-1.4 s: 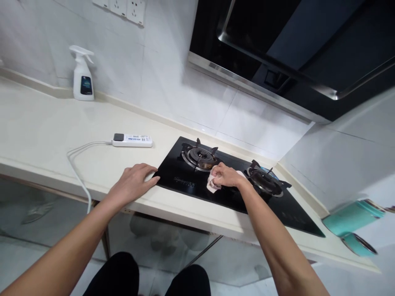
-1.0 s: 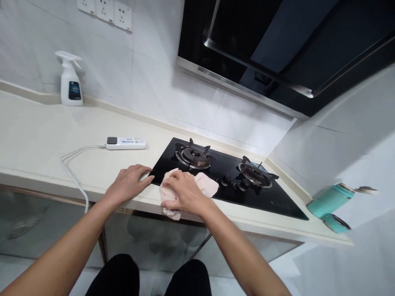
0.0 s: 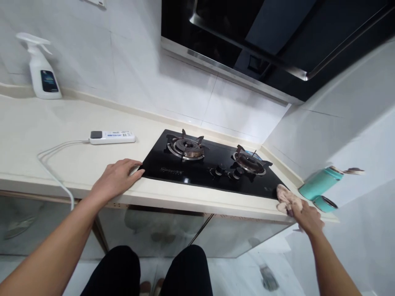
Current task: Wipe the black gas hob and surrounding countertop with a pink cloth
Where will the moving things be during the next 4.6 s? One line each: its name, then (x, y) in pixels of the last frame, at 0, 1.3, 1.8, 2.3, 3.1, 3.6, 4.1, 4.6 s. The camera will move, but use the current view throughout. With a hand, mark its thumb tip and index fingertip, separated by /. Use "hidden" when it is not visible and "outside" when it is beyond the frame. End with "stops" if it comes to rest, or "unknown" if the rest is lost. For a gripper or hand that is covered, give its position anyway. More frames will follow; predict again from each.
pink cloth: (290, 201) (233, 212) (281, 216) (201, 191) (160, 190) (218, 202) (158, 191) (92, 182)
left hand: (143, 171)/(142, 165) (142, 169)/(141, 165) (142, 170)/(141, 166) (144, 170)/(143, 166) (148, 177)/(148, 164) (216, 202)/(210, 191) (147, 187)/(145, 179) (81, 189)/(63, 187)
right hand: (291, 202)/(296, 200) (234, 222)/(235, 214) (274, 216)/(287, 203) (187, 192)/(199, 176) (207, 178)/(205, 172) (229, 185)/(232, 182) unknown

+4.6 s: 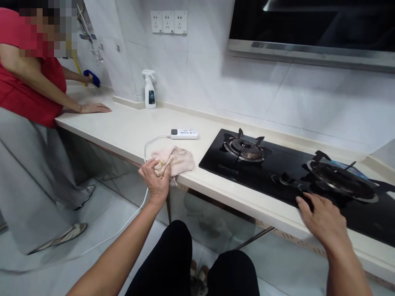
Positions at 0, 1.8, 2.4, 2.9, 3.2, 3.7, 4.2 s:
pink cloth: (173, 162) hidden (194, 202) (228, 218) (253, 235) (280, 288) outside
right hand: (298, 198)/(302, 195) (300, 198)/(303, 194) (301, 198)/(304, 193) (301, 195)/(302, 190) (318, 245)/(306, 235) outside/(270, 272) outside

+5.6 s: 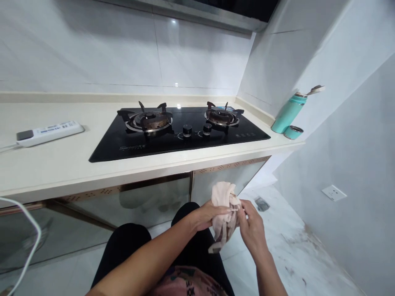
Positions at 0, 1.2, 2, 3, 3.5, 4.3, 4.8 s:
pink cloth: (224, 210) (246, 216) (225, 215) (263, 165) (241, 171) (189, 181) (221, 174)
left hand: (229, 212)/(231, 206) (223, 232)/(223, 220) (237, 218)/(238, 210) (191, 149)/(188, 142) (192, 150)/(190, 143) stops
right hand: (239, 206)/(233, 203) (270, 198)/(265, 194) (241, 212)/(223, 208) (270, 159)/(271, 158) (244, 163)/(245, 161) (182, 181)/(196, 174) (209, 173)/(223, 169)

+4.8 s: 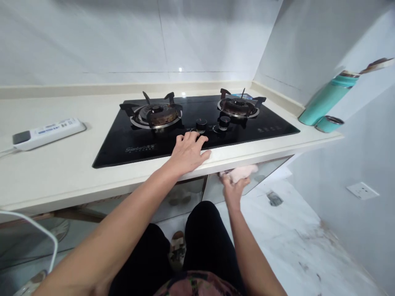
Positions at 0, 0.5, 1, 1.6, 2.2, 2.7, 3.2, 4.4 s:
pink cloth: (239, 173) (190, 186) (236, 175) (288, 162) (230, 179) (126, 208) (201, 193) (219, 192)
right hand: (226, 173)/(241, 168) (167, 201)/(157, 197) (234, 182)/(230, 177) (279, 165)/(286, 157) (218, 182)/(221, 180) (127, 226)/(121, 215) (193, 201)/(191, 198) (222, 186)/(222, 185)

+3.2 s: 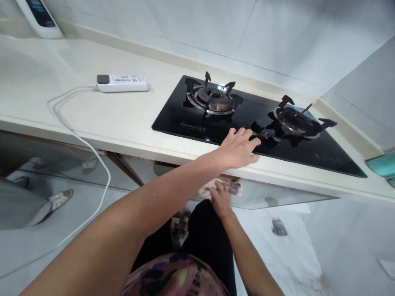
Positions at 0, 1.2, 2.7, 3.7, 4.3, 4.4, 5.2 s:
pink cloth: (219, 188) (234, 195) (312, 210) (383, 188) (323, 166) (290, 161) (352, 177)
right hand: (209, 192)/(208, 189) (240, 191)/(239, 190) (334, 213)/(318, 201) outside (316, 159)/(331, 161) (287, 157)/(299, 157) (367, 170)/(366, 174)

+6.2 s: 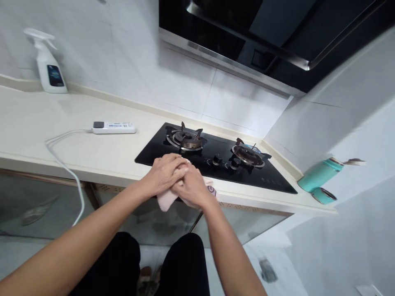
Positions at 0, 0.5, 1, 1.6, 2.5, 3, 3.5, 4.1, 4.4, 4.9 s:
pink cloth: (182, 187) (212, 193) (182, 189) (97, 161) (198, 195) (85, 182) (130, 184) (175, 166) (176, 170) (160, 172)
left hand: (187, 170)/(189, 164) (225, 198)/(218, 183) (188, 182)/(185, 174) (93, 150)/(83, 146) (189, 208)/(190, 196) (75, 186)/(75, 174) (139, 167)/(140, 159) (202, 165)/(203, 165) (202, 180)/(203, 180) (177, 173)/(175, 155)
right hand: (168, 181)/(169, 167) (241, 175)/(242, 172) stops

